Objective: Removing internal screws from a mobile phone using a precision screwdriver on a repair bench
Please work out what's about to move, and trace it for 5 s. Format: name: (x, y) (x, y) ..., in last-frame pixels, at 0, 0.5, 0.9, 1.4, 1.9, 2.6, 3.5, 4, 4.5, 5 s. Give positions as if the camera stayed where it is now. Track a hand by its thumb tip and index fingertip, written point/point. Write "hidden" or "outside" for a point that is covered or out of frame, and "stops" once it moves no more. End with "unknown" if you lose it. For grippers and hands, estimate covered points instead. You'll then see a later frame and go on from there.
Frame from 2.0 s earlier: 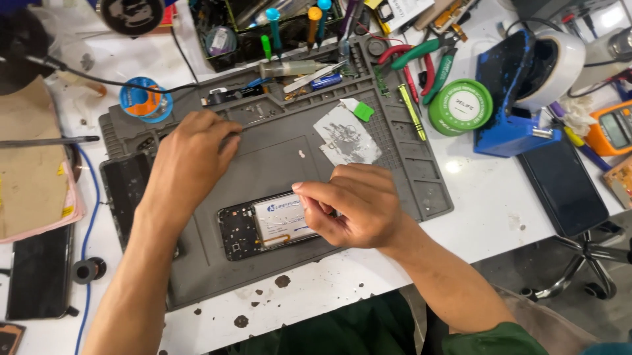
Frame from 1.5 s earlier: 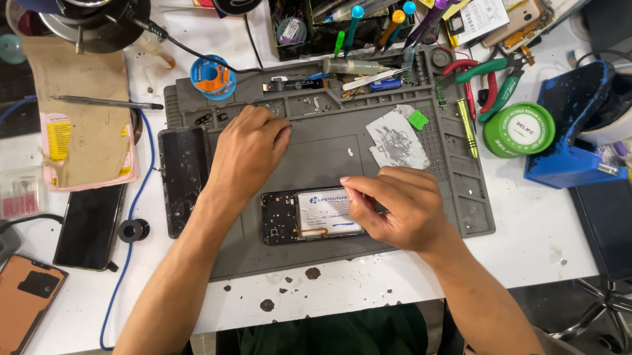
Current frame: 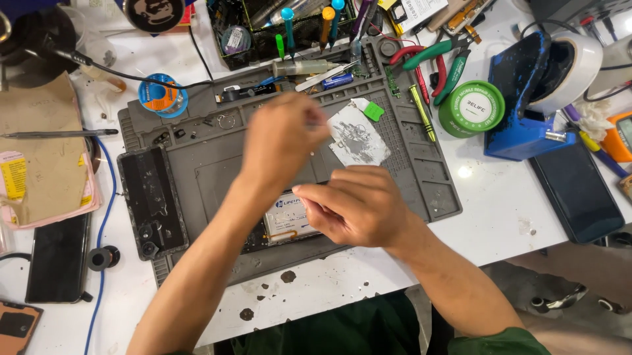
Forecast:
white precision screwdriver with pink cap: hidden hidden hidden (466, 183) (454, 183) (516, 177) (528, 213) (525, 211) stops
left hand: (326, 122)/(316, 123) (398, 129)/(400, 133) (243, 135)/(248, 129) (272, 123)/(258, 126) (401, 126)/(408, 130) (238, 138)/(241, 141) (256, 116)/(259, 121) (287, 120)/(274, 122) (289, 113)/(285, 115) (414, 123)/(403, 128)
right hand: (308, 193)/(296, 195) (316, 197)/(307, 196) (310, 205)/(297, 206) (314, 199)/(302, 195) (457, 200)/(466, 192) (522, 199)/(506, 206) (549, 217)/(549, 218) (548, 216)/(541, 224) (535, 213)/(534, 231) (548, 229)/(536, 226)

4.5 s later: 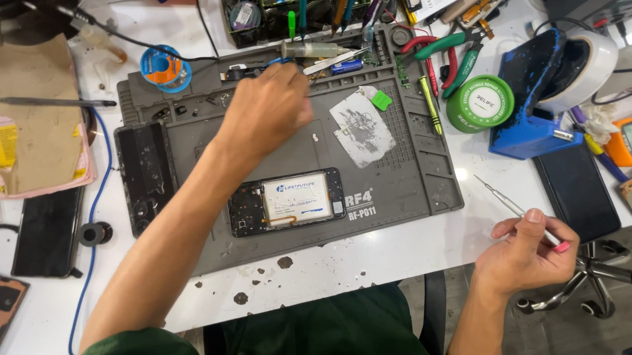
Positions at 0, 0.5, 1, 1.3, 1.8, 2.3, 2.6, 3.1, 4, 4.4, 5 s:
white precision screwdriver with pink cap: (519, 212) (524, 209) (539, 183) (330, 147) (221, 170) (220, 173) (193, 181) (204, 178) (222, 174) (224, 176) (216, 179)
left hand: (294, 96)/(290, 98) (422, 113)/(409, 118) (271, 234)/(244, 169) (282, 227)/(251, 172) (252, 183)/(258, 183) (258, 181)/(263, 176) (266, 178)/(255, 163) (280, 189)/(273, 172) (265, 185)/(257, 171) (265, 189)/(257, 182) (266, 189)/(254, 184)
right hand: (537, 209)/(534, 228) (550, 225)/(536, 222) (582, 172)/(556, 178) (359, 130)/(376, 98) (255, 165)/(251, 151) (252, 167)/(253, 150) (241, 171)/(228, 161) (232, 179)/(227, 173) (252, 171)/(247, 147) (255, 174)/(250, 146) (247, 182)/(241, 155)

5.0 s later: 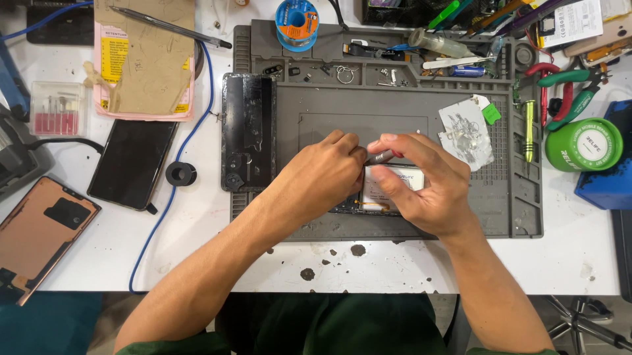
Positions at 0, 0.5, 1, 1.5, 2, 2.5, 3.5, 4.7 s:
white precision screwdriver with pink cap: (381, 157) (382, 159) (395, 154) (466, 118) (448, 128) (364, 147) (354, 154) (355, 151)
left hand: (354, 175)/(345, 167) (352, 180)/(347, 165) (352, 165)/(348, 161) (350, 100)/(346, 107) (339, 129)/(342, 115) (341, 159)/(347, 157) (354, 168)/(348, 163) (351, 161)/(341, 149)
right hand: (369, 165)/(379, 137) (379, 161)/(379, 144) (390, 158)/(402, 132) (466, 121)/(518, 79) (447, 130)/(498, 89) (360, 153)/(369, 118) (351, 154)/(346, 139) (352, 154)/(345, 134)

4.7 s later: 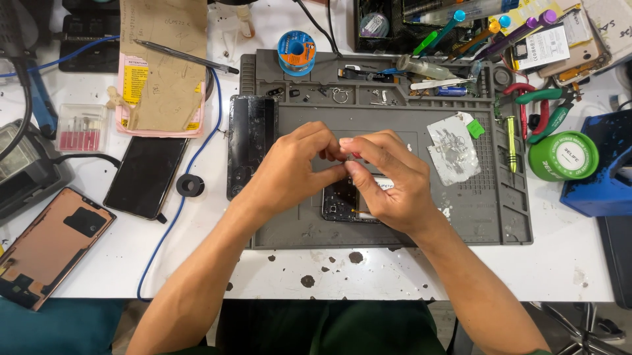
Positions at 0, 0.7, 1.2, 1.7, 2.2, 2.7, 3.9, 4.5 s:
white precision screwdriver with pink cap: (350, 158) (348, 160) (347, 161) (361, 158) (430, 132) (453, 123) (356, 163) (340, 165)
left hand: (347, 170)/(338, 159) (347, 180)/(349, 164) (338, 178)/(335, 167) (332, 177)/(329, 172) (325, 171)/(324, 175) (344, 132)/(349, 132) (340, 171)/(345, 164) (333, 175)/(335, 167)
right hand: (348, 161)/(341, 143) (342, 167)/(333, 157) (350, 163)/(345, 147) (364, 160)/(363, 141) (449, 129)/(480, 90) (477, 117)/(511, 79) (359, 164)/(362, 140) (347, 164)/(335, 150)

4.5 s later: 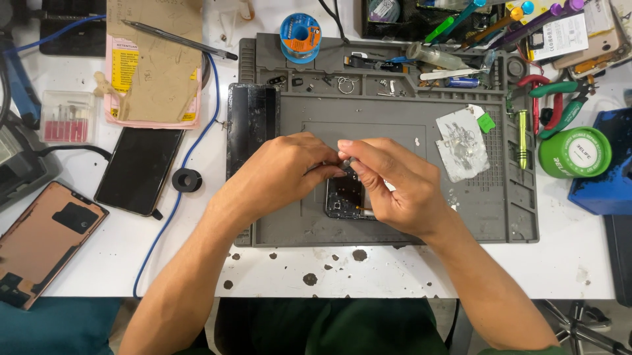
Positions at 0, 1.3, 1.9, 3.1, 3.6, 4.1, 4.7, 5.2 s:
white precision screwdriver with pink cap: (348, 163) hidden hidden (347, 163) (350, 160) (353, 158) (375, 169) (358, 181)
left hand: (338, 172)/(339, 163) (347, 170)/(330, 160) (346, 173)/(344, 156) (331, 179)/(323, 170) (333, 176)/(319, 170) (332, 177)/(322, 169) (320, 155)/(316, 158) (323, 147)/(329, 141)
right hand: (354, 162)/(342, 146) (332, 174)/(332, 157) (334, 170)/(331, 157) (347, 164)/(344, 147) (342, 174)/(330, 166) (347, 163)/(343, 138) (369, 177)/(380, 143) (349, 186)/(351, 160)

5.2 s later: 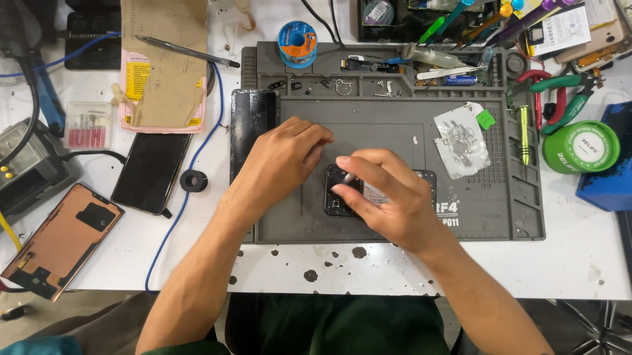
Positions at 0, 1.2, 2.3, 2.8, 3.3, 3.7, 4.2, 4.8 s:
white precision screwdriver with pink cap: (349, 178) (351, 177) hidden (348, 180) (346, 179) (408, 172) (383, 179) (364, 198)
left hand: (320, 148)/(325, 142) (331, 190)/(355, 160) (346, 191)/(347, 187) (340, 185)/(345, 183) (334, 195)/(325, 188) (334, 191)/(326, 190) (336, 188)/(329, 184) (338, 150)/(340, 148)
right hand: (342, 184)/(340, 158) (348, 181)/(341, 166) (352, 182)/(339, 175) (355, 178)/(341, 165) (343, 186)/(340, 162) (394, 181)/(428, 138) (372, 187)/(390, 153) (363, 193)/(356, 186)

